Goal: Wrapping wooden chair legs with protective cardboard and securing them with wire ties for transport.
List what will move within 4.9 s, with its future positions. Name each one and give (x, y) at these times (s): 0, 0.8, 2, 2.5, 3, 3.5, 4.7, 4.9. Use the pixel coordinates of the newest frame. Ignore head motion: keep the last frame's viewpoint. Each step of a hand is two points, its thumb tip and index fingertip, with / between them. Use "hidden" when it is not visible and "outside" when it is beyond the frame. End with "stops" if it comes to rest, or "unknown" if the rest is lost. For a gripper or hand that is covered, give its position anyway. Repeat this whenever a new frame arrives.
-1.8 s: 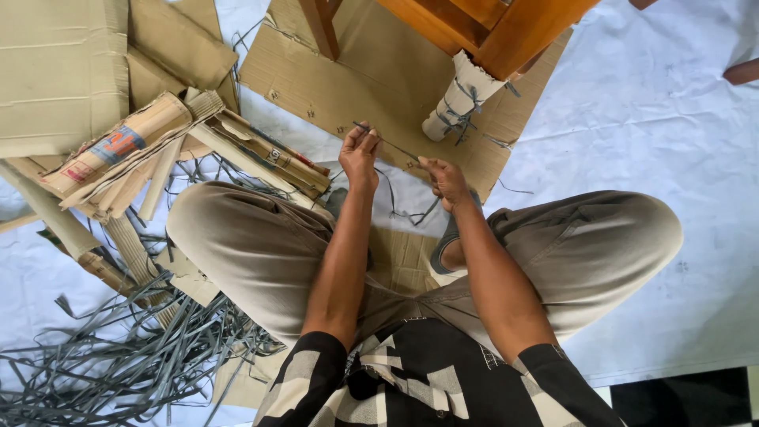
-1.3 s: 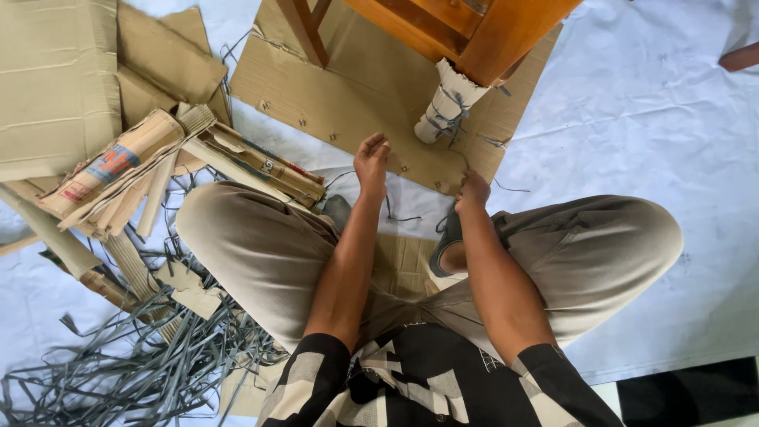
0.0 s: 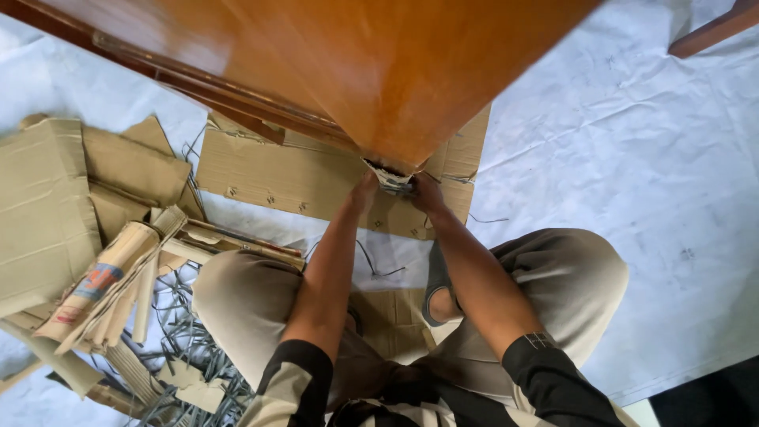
thin gray tie strip: (397, 193) (395, 187) (408, 175) (396, 181) (393, 199) stops
left hand: (373, 175)/(383, 158) (389, 160)/(380, 157) (382, 179)/(375, 181) (388, 192)/(384, 193) (390, 199)/(388, 201) (396, 211)/(390, 212) (392, 208)/(391, 207) (392, 203)/(395, 203)
right hand: (395, 198)/(403, 182) (419, 167)/(411, 168) (419, 173)/(418, 173) (413, 187)/(415, 186) (396, 212)/(393, 213) (402, 221)/(399, 218) (396, 214)/(395, 209) (396, 213)/(397, 211)

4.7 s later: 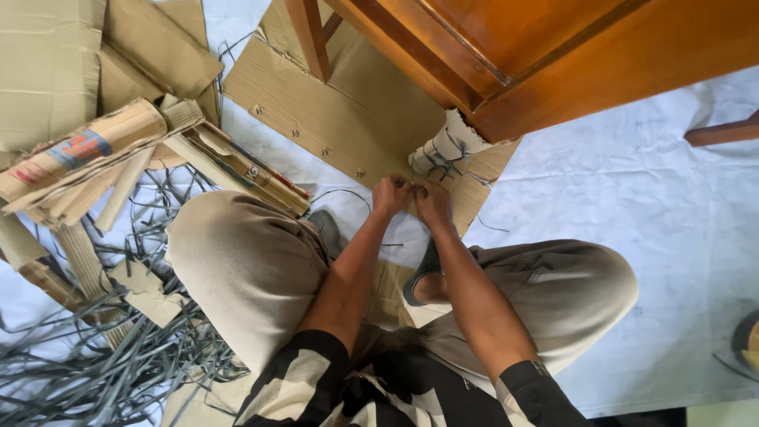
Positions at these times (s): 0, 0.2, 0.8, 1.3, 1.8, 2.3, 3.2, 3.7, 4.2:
thin gray tie strip: (414, 180) (416, 180) (417, 180) (415, 181) (422, 175) (426, 174) (430, 184) (421, 182) (424, 182)
left hand: (410, 185)/(407, 183) (412, 180)/(411, 180) (414, 186)/(418, 185) (397, 183)/(402, 181) (395, 173)/(397, 176) (407, 189)/(408, 187) (424, 199)/(425, 196) (414, 188)/(417, 187) (423, 184)/(424, 185)
right hand: (417, 190)/(416, 185) (418, 189)/(417, 188) (416, 190)/(417, 189) (432, 188)/(435, 186) (452, 180)/(452, 183) (450, 190)/(451, 190) (432, 187)/(433, 183) (429, 189)/(423, 183) (426, 187)/(424, 184)

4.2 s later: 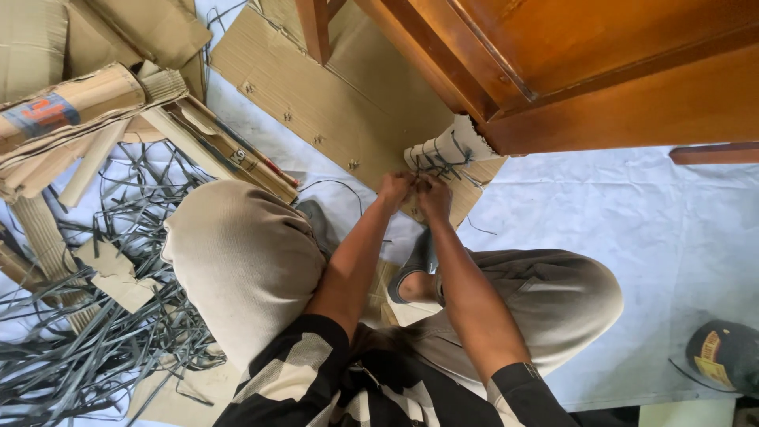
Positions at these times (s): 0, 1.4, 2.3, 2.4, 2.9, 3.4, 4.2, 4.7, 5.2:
left hand: (414, 176)/(415, 177) (409, 177)/(410, 179) (410, 177)/(410, 169) (408, 180)/(412, 171) (412, 180)/(409, 175) (406, 179)/(406, 175) (399, 158)/(395, 158) (411, 168)/(411, 171) (410, 167)/(407, 171)
right hand: (420, 180)/(417, 177) (417, 183)/(414, 178) (418, 183)/(412, 174) (418, 183)/(412, 174) (418, 184)/(411, 176) (412, 186)/(410, 177) (417, 179)/(422, 178) (411, 186)/(411, 185) (407, 199)/(405, 195)

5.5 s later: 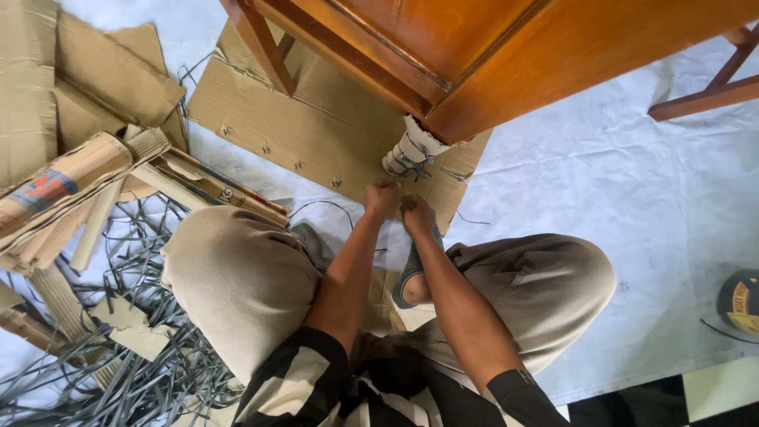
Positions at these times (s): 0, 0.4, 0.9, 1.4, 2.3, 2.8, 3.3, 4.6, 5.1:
varnished wooden chair: (451, 45) (451, 45) (451, 45) outside outside outside outside outside outside
thin gray tie strip: (398, 184) (407, 173) (396, 214) (396, 214) (396, 214) (396, 214) (396, 214) hidden hidden
large flat stapled cardboard sheet: (336, 121) (336, 121) (336, 121) (336, 121) (333, 88) (359, 78) (368, 86) (358, 71) (351, 106)
left hand: (399, 184)/(398, 182) (386, 150)/(385, 149) (245, 3)/outside outside outside outside (293, 21)/(282, 7) (353, 56)/(365, 32) (468, 135)/(463, 95)
right hand: (403, 205)/(402, 201) (438, 165)/(443, 161) (524, 146)/(544, 96) (503, 119)/(544, 65) (536, 33)/(509, 29) outside outside outside outside

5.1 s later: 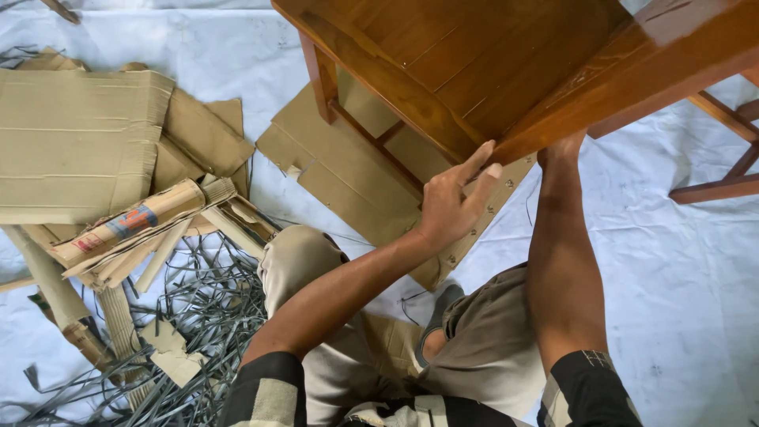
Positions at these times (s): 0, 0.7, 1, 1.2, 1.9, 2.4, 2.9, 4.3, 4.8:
varnished wooden chair: (498, 65) (485, 72) (467, 74) (434, 75) stops
long plain cardboard strip: (237, 232) (237, 232) (237, 232) (237, 232) (237, 232) (237, 232) (220, 231) (243, 235) (276, 207)
large flat stapled cardboard sheet: (397, 166) (384, 149) stops
left hand: (498, 172)/(494, 146) (477, 155)/(486, 140) (462, 170)/(466, 160) (445, 183)/(446, 178) (334, 244)/(334, 244) (300, 257)/(290, 250) (296, 251)/(282, 245) (282, 250)/(270, 248) (279, 245)/(279, 243)
right hand: (570, 90)/(578, 68) (520, 134)/(530, 117) (506, 151)/(512, 135) (504, 150)/(495, 139) (385, 218)/(383, 225) (344, 257)/(346, 254) (346, 262)/(348, 259) (319, 271)/(319, 251) (334, 240)/(339, 243)

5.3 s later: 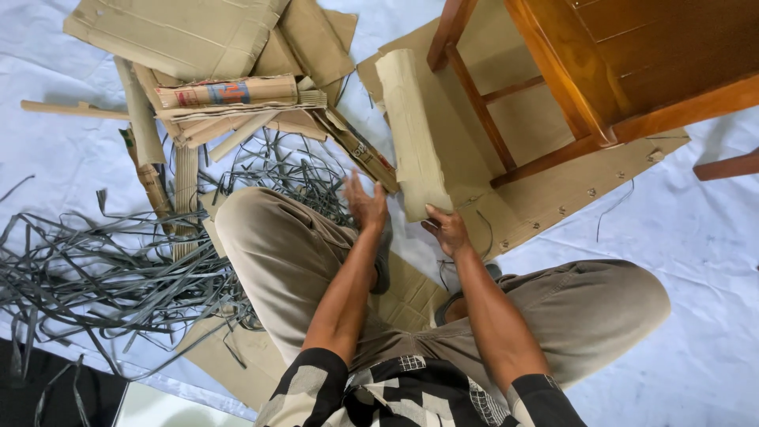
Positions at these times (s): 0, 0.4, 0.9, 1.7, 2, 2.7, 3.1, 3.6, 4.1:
long plain cardboard strip: (412, 134) (429, 142) (540, 181) (568, 194) (567, 186) (575, 181) (577, 177) (584, 176) (599, 193)
left hand: (379, 184)/(353, 167) (419, 166)/(409, 143) (510, 190)/(516, 189) (551, 195)/(534, 186) (548, 184)/(541, 164) (563, 195)/(556, 169) (550, 195)/(546, 176) (559, 197)/(553, 187) (579, 209)/(566, 208)
right hand: (427, 208)/(432, 199) (443, 228)/(442, 220) (512, 205)/(542, 183) (575, 211)/(584, 199) (579, 203)/(585, 199) (586, 193)/(600, 180) (588, 165)/(615, 172) (583, 169)/(612, 179) (593, 193)/(615, 205)

